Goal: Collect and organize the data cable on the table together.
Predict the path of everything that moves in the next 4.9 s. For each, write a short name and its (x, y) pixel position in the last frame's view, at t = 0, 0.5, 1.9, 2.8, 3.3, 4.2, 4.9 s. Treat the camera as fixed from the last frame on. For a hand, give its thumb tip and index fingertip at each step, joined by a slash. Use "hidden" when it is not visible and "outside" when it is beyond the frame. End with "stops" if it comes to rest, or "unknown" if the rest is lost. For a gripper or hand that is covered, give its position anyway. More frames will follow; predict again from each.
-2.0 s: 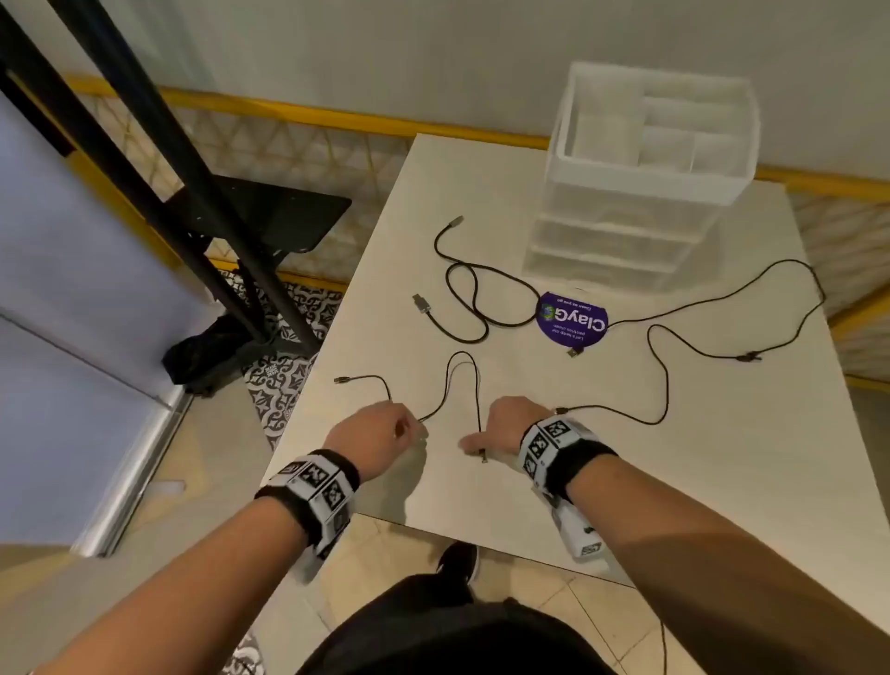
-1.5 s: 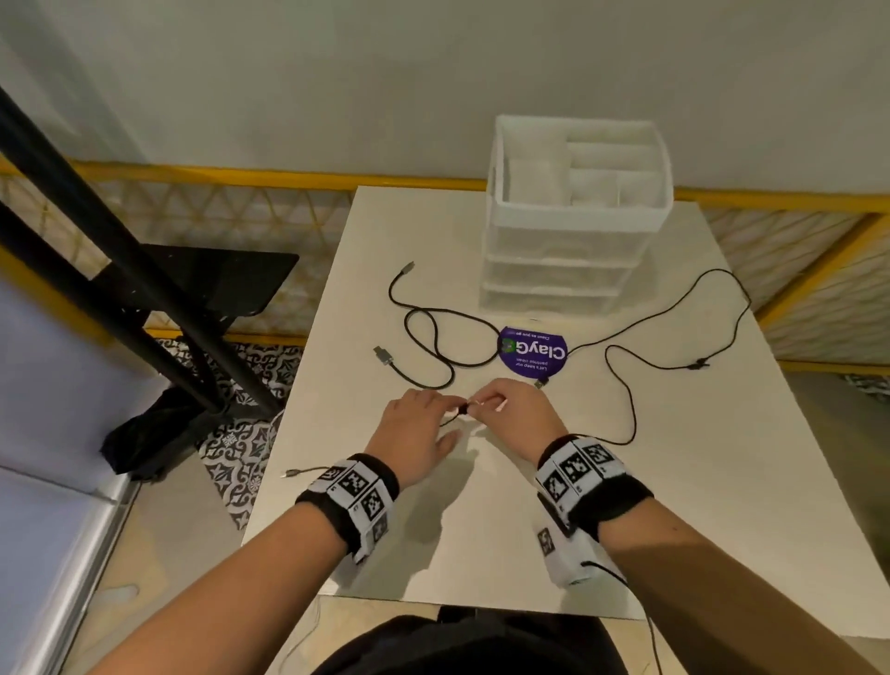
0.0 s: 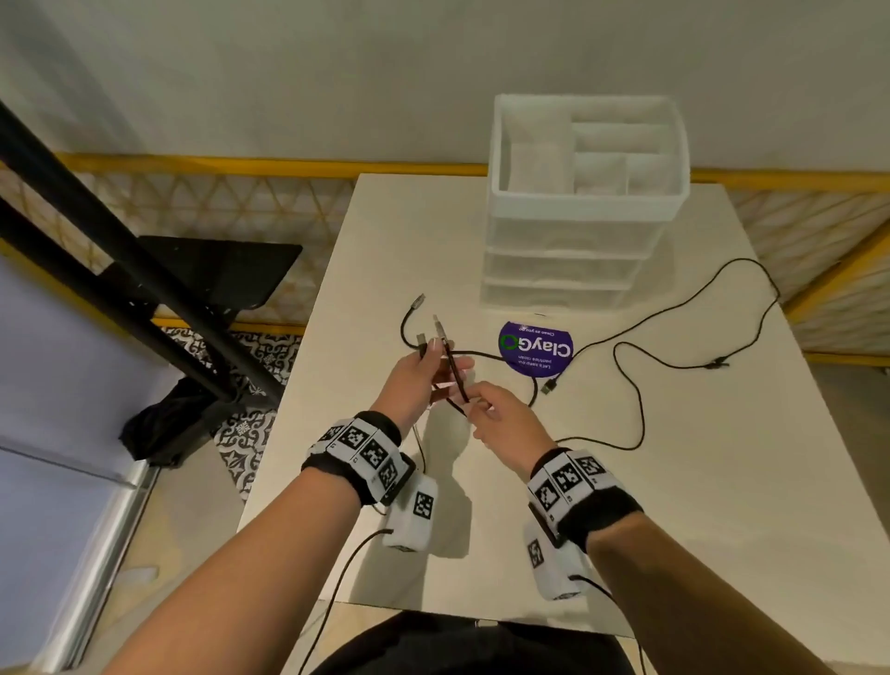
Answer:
bunch of black data cables: (453, 373) (496, 372) (522, 385) (546, 406) (545, 402) (503, 362) (511, 342)
left hand: (436, 337)/(459, 349) (526, 327)/(512, 344) (520, 326)/(525, 341) (559, 357)/(553, 392) (560, 317)/(555, 352) (507, 265)/(523, 278) (521, 239)/(542, 237)
right hand: (467, 402)/(453, 395) (580, 384)/(564, 381) (582, 394)/(571, 385) (638, 343)/(638, 334) (638, 328)/(620, 315) (625, 411)/(618, 402) (529, 362)/(523, 372)

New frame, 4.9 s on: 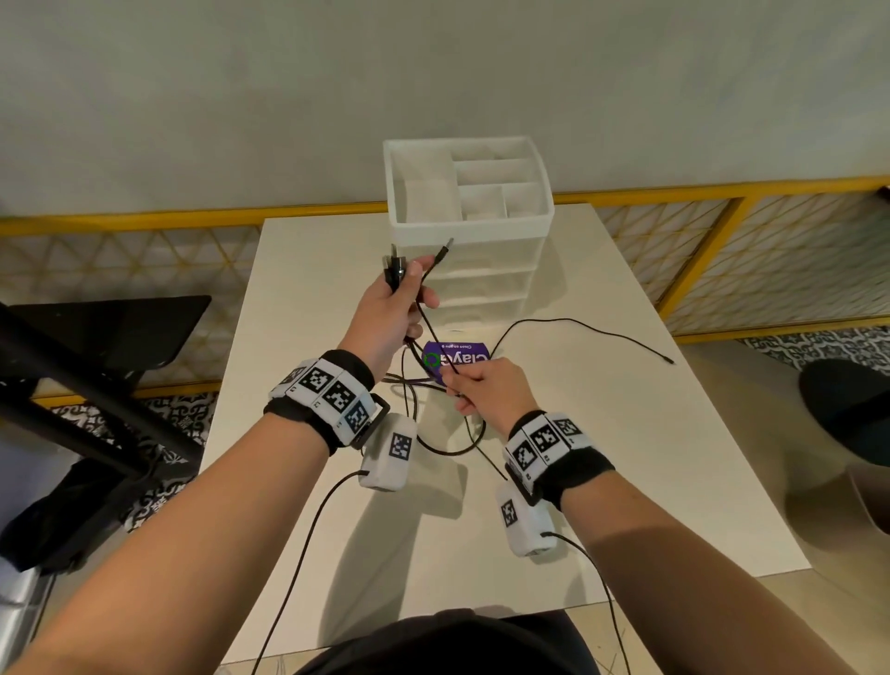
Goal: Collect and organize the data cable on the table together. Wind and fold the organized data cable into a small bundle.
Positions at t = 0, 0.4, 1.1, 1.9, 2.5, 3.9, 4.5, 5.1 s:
bunch of black data cables: (424, 355) (417, 351) (418, 313) (409, 276) (419, 257) (414, 276) (396, 255) (363, 267)
left hand: (416, 263)/(434, 259) (406, 255)/(426, 272) (410, 240)/(416, 253) (304, 245)/(323, 254) (389, 264)/(404, 302) (394, 229)/(432, 228) (369, 204)/(410, 228) (329, 178)/(354, 200)
right hand: (445, 371)/(441, 382) (447, 368)/(445, 380) (409, 325)/(400, 345) (469, 295)/(450, 307) (447, 256)/(439, 280) (402, 282)/(389, 295) (390, 282)/(386, 304) (404, 334)/(405, 352)

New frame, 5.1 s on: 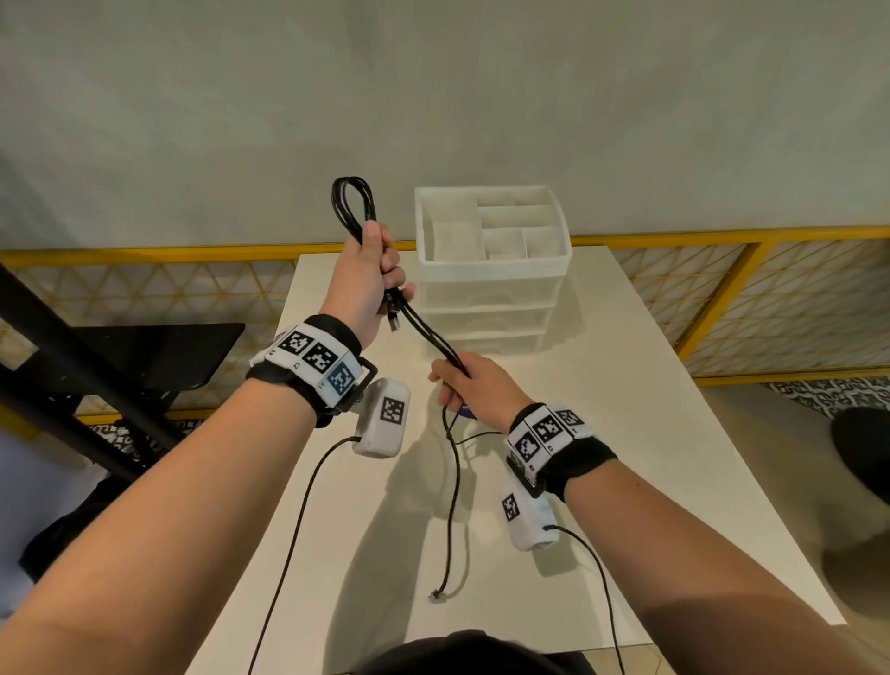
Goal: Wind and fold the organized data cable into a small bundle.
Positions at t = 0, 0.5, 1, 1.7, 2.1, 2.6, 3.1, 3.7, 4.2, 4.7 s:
bunch of black data cables: (396, 299) (426, 319) (443, 309) (452, 328) (461, 349) (462, 335) (468, 300) (452, 288) (453, 328) (443, 328)
left hand: (371, 221)/(392, 240) (444, 278)/(437, 300) (459, 317)/(459, 319) (467, 324)/(459, 350) (468, 317)/(471, 366) (466, 329)/(462, 355) (486, 311)/(475, 323) (463, 311)/(458, 309) (458, 349)/(456, 339) (471, 320)/(453, 345)
right hand: (430, 361)/(430, 379) (486, 308)/(493, 318) (475, 288)/(456, 288) (471, 276)/(453, 269) (460, 297)/(484, 327) (465, 273)/(475, 316) (499, 222)/(497, 272) (490, 229)/(483, 224) (471, 339)/(463, 318) (463, 322)/(475, 311)

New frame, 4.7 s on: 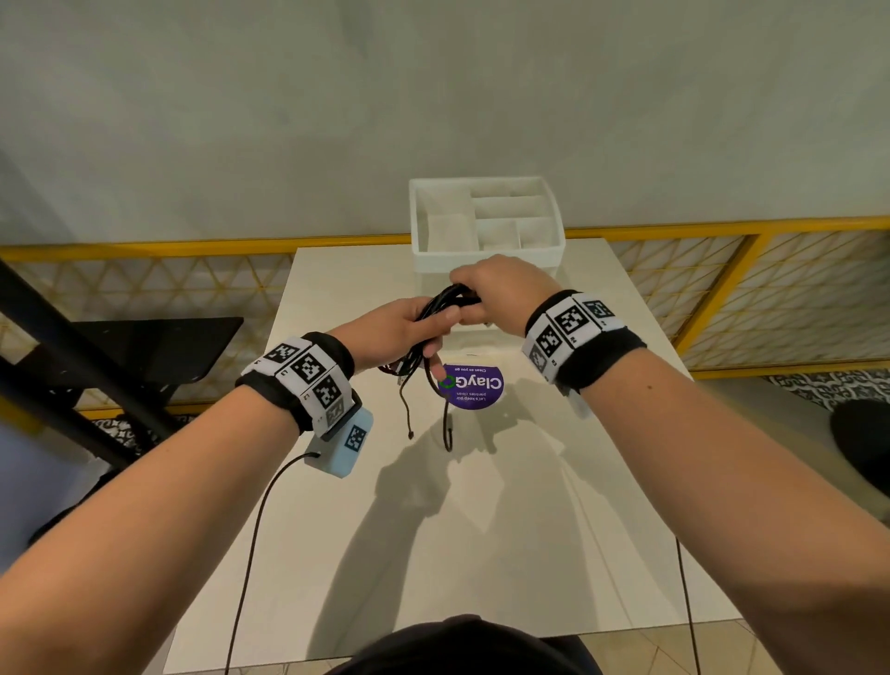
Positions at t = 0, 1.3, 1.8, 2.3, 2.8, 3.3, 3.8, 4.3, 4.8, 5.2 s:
bunch of black data cables: (434, 317) (424, 281) (423, 283) (406, 287) (443, 298) (452, 298) (443, 312) (418, 317) (419, 349) (424, 346)
left hand: (461, 308)/(444, 334) (433, 268)/(433, 280) (438, 287)/(435, 293) (421, 283)/(404, 316) (463, 300)/(449, 321) (473, 314)/(452, 304) (463, 327)/(443, 368) (445, 330)/(420, 352) (443, 370)/(419, 379) (434, 365)/(421, 370)
right hand: (454, 311)/(466, 301) (450, 287)/(455, 287) (430, 278)/(440, 280) (476, 265)/(475, 259) (465, 246)/(447, 261) (489, 247)/(434, 274) (481, 245)/(435, 275) (465, 280)/(451, 256) (442, 347)/(440, 332) (441, 352)/(455, 355)

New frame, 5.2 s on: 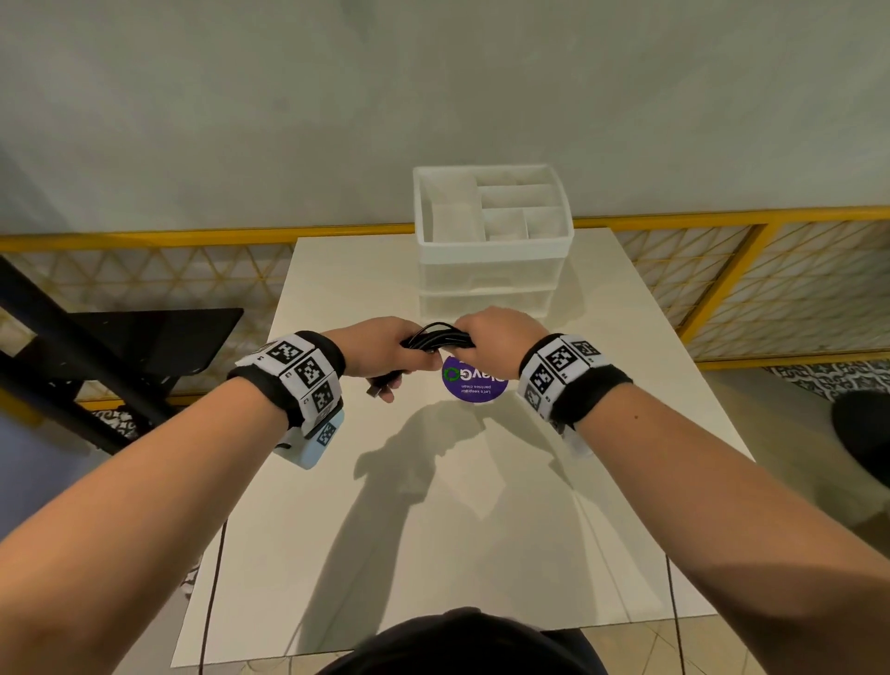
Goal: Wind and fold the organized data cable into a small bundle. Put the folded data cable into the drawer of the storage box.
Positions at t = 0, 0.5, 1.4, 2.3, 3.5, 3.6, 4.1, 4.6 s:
bunch of black data cables: (431, 340) (440, 350) (521, 317) (524, 368) (473, 329) (476, 331) (471, 326) (479, 332)
translucent white plastic drawer: (487, 302) (487, 302) (492, 302) (490, 330) stops
left hand: (441, 359)/(428, 365) (447, 371)/(434, 376) (448, 250)/(460, 233) (454, 239)/(459, 235) (457, 309)/(461, 306) (477, 314)/(473, 307) (481, 331)/(471, 330) (477, 333)/(473, 332)
right hand: (448, 346)/(462, 349) (450, 354)/(456, 351) (504, 312)/(494, 327) (500, 360)/(502, 379) (481, 337)/(497, 336) (476, 341)/(494, 337) (484, 330)/(486, 325) (479, 341)/(487, 326)

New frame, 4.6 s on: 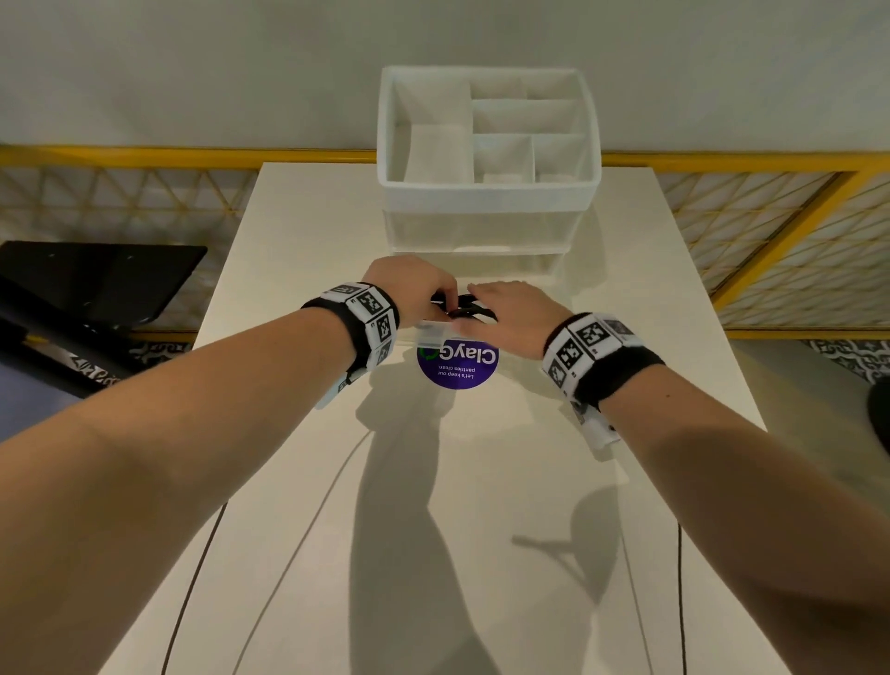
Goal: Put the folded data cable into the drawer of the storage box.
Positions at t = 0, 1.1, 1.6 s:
bunch of black data cables: (462, 306) (446, 263) (446, 263)
translucent white plastic drawer: (470, 309) (470, 278) (472, 264)
left hand: (457, 310)/(453, 307) (403, 182)/(416, 179) (400, 182)/(417, 178)
right hand: (457, 321)/(473, 297) (486, 273)/(498, 260) (490, 250)/(503, 264)

